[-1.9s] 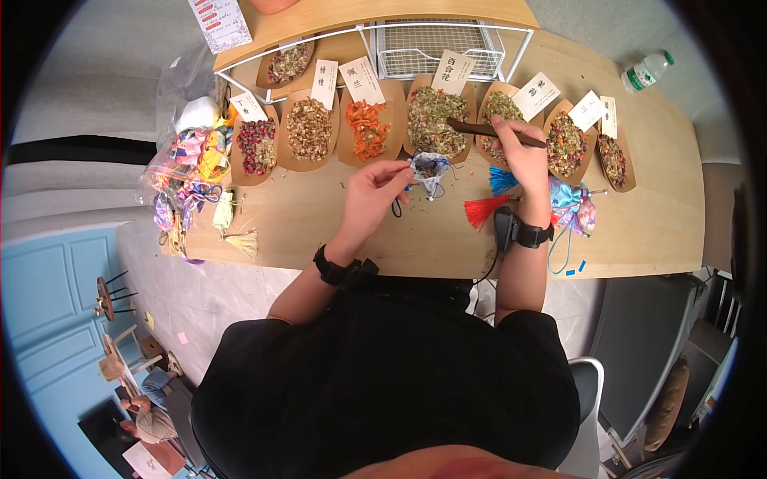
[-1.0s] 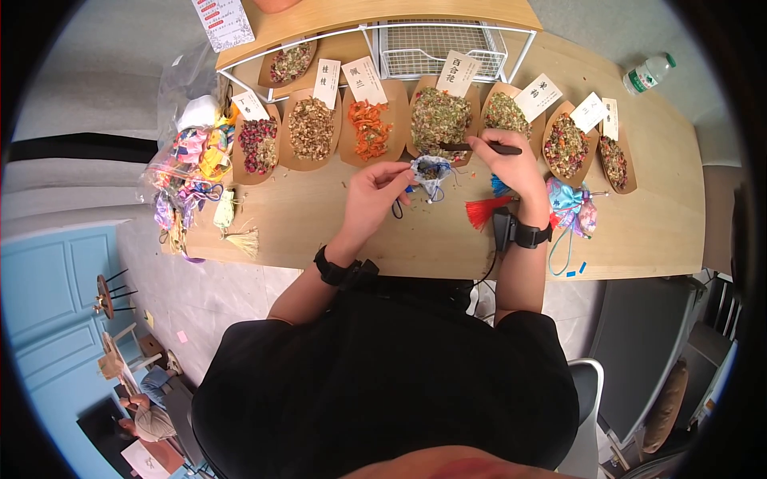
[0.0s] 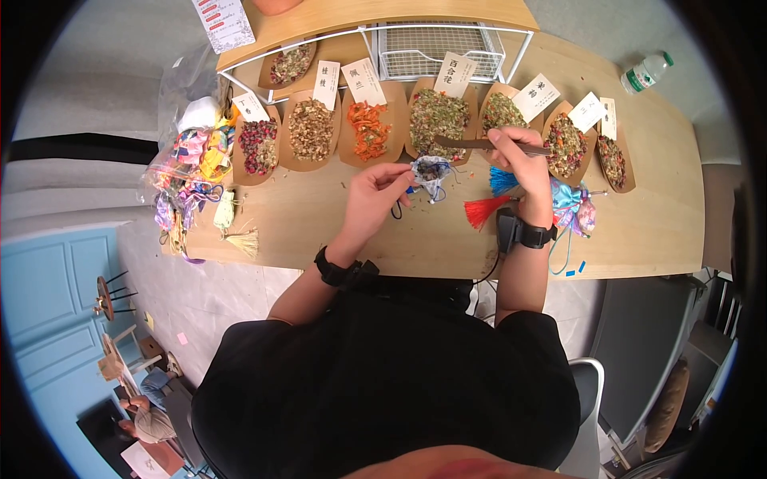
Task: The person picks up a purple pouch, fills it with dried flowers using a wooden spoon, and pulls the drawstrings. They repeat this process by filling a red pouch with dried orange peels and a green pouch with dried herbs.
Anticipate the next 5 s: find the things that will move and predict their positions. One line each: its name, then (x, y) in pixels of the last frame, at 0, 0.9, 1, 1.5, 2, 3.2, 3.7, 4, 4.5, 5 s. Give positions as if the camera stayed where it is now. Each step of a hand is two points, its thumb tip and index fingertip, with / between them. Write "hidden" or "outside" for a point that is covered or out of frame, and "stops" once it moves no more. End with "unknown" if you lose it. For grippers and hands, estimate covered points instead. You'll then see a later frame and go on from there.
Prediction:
dark wooden spoon: (491, 145) (483, 144) (485, 146) (486, 152) (475, 151) (479, 147) (475, 152) (478, 148) (478, 152) (473, 138)
right hand: (487, 136)/(492, 154) (476, 139)/(485, 153) (478, 140)/(488, 156) (479, 147)/(491, 159) (467, 146)/(482, 159) (472, 139)/(485, 154) (466, 149)/(480, 160) (470, 143)/(482, 156) (476, 144)/(485, 160) (467, 130)/(477, 145)

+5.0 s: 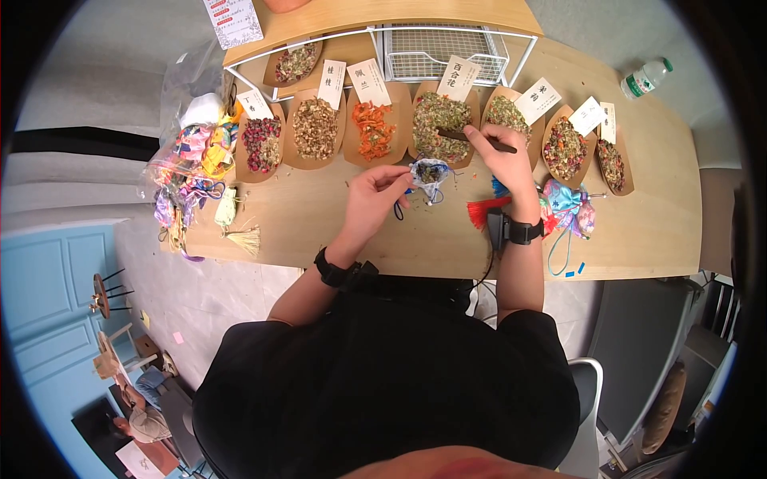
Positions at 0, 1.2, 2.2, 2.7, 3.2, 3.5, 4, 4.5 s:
dark wooden spoon: (477, 139) (482, 133) (494, 129) (495, 123) (480, 125) (476, 132) (484, 143) (486, 135)
right hand: (471, 131)/(480, 146) (476, 124)/(484, 142) (492, 122)/(497, 141) (491, 116)/(497, 132) (475, 118)/(484, 131) (469, 125)/(481, 136) (483, 135)/(487, 155) (481, 125)/(484, 145)

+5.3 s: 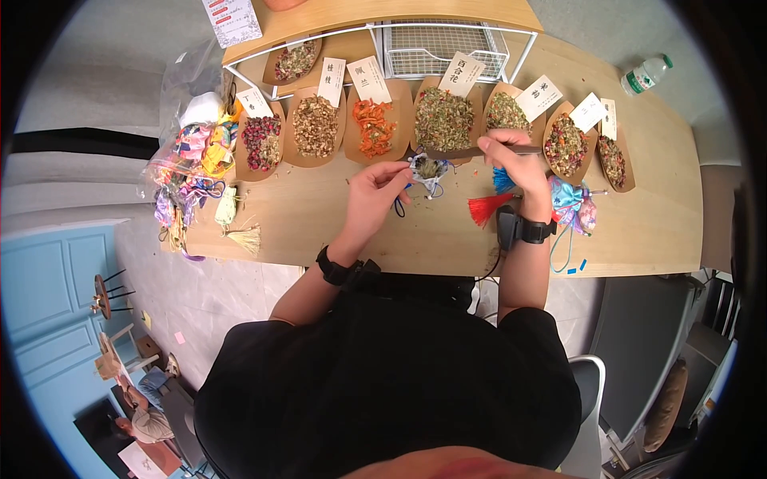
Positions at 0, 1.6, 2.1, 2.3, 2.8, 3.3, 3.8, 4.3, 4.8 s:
dark wooden spoon: (482, 151) (474, 145) (487, 138) (479, 150) (471, 151) (487, 141) (486, 133) (480, 139) (493, 135)
right hand: (483, 137)/(487, 158) (467, 136)/(479, 154) (482, 131)/(490, 151) (479, 139)/(486, 157) (464, 146)/(479, 158) (481, 134)/(490, 152) (479, 125)/(488, 146) (473, 131)/(480, 147) (488, 125)/(493, 143)

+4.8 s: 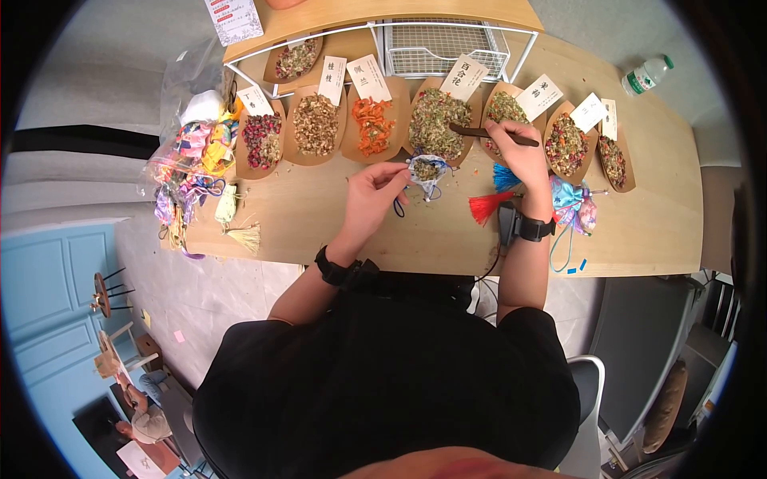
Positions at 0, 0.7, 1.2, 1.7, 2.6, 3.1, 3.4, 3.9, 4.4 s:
dark wooden spoon: (494, 134) (476, 133) (480, 134) (473, 135) (483, 148) (484, 137) (476, 142) (479, 147) (488, 131)
right hand: (488, 124)/(493, 142) (468, 123)/(477, 140) (473, 128)/(480, 141) (466, 129)/(475, 143) (480, 140)/(492, 158) (479, 130)/(489, 145) (467, 136)/(482, 148) (477, 139)/(485, 157) (483, 123)/(489, 137)

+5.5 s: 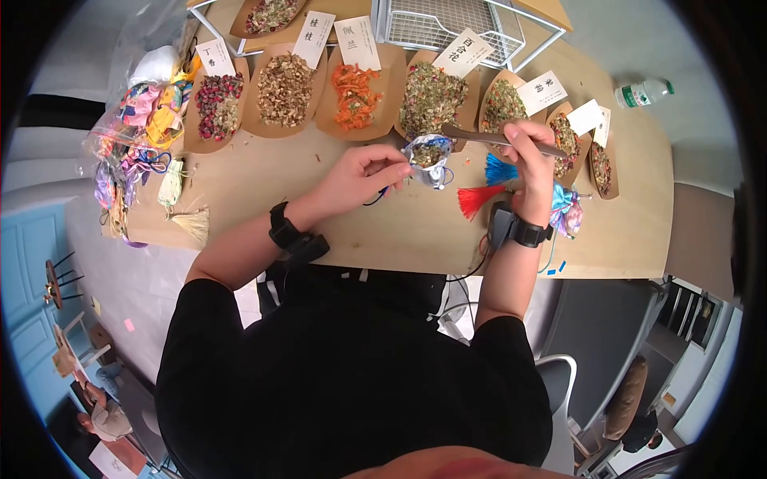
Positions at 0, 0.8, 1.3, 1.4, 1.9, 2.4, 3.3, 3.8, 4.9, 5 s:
dark wooden spoon: (503, 140) (489, 156) (469, 131) (469, 132) (483, 128) (476, 151) (470, 135) (500, 125) (484, 159) (505, 152)
right hand: (507, 125)/(504, 143) (486, 143)/(499, 162) (460, 121)/(472, 143) (458, 123)/(470, 143) (477, 121)/(483, 137) (466, 144)/(480, 160) (459, 129)/(473, 142) (495, 118)/(501, 138) (471, 151)/(497, 166) (502, 139)/(511, 161)

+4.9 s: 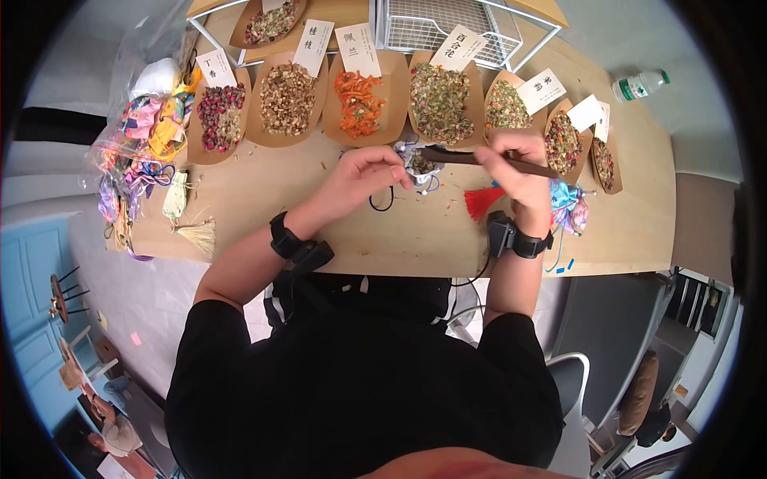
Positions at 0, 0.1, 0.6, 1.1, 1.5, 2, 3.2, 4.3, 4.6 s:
dark wooden spoon: (490, 159) (510, 151) (480, 120) (480, 119) (484, 142) (479, 119) (453, 124) (464, 117) (496, 125)
right hand: (477, 152)/(503, 166) (507, 138)/(516, 160) (474, 110)/(487, 135) (474, 112)/(484, 129) (480, 134)/(491, 152) (475, 107)/(482, 129) (445, 118)/(457, 128) (457, 108)/(467, 125) (496, 114)/(496, 134)

